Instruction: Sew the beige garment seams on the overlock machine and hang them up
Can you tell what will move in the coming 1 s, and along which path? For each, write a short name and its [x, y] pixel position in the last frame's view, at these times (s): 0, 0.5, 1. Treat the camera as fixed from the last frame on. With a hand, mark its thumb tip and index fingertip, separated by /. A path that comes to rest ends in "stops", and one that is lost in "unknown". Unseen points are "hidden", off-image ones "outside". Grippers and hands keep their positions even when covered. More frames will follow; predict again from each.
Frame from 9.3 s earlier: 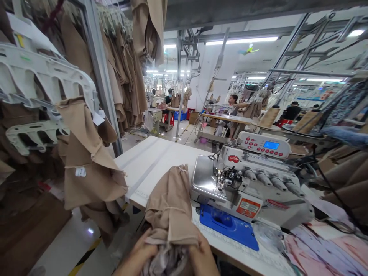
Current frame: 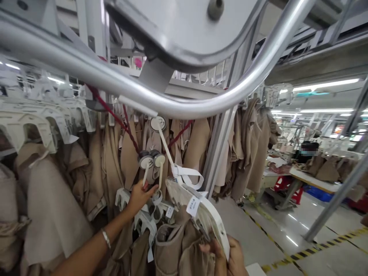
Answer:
white plastic clip hanger: [145, 222] [134, 222] [131, 218]
left hand: [154, 182]/[149, 187] [149, 181]/[147, 179] [147, 184]/[147, 178]

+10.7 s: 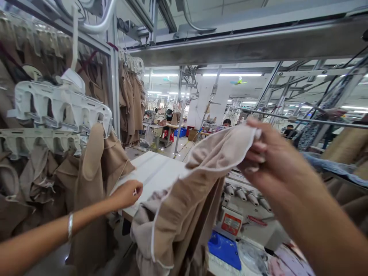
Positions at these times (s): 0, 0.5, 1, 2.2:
beige ruffled garment: [199, 221] [238, 240] [175, 239] [180, 233]
left hand: [149, 192]/[144, 194] [152, 225]/[149, 225] [145, 147]/[143, 152] [206, 204]/[201, 198]

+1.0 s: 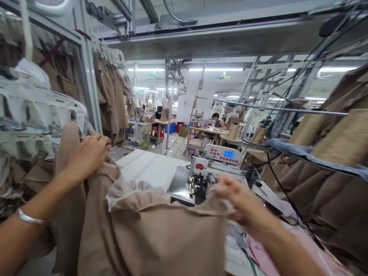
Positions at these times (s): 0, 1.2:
beige ruffled garment: [158, 230] [167, 223]
left hand: [123, 143]/[122, 148] [191, 193]/[187, 189]

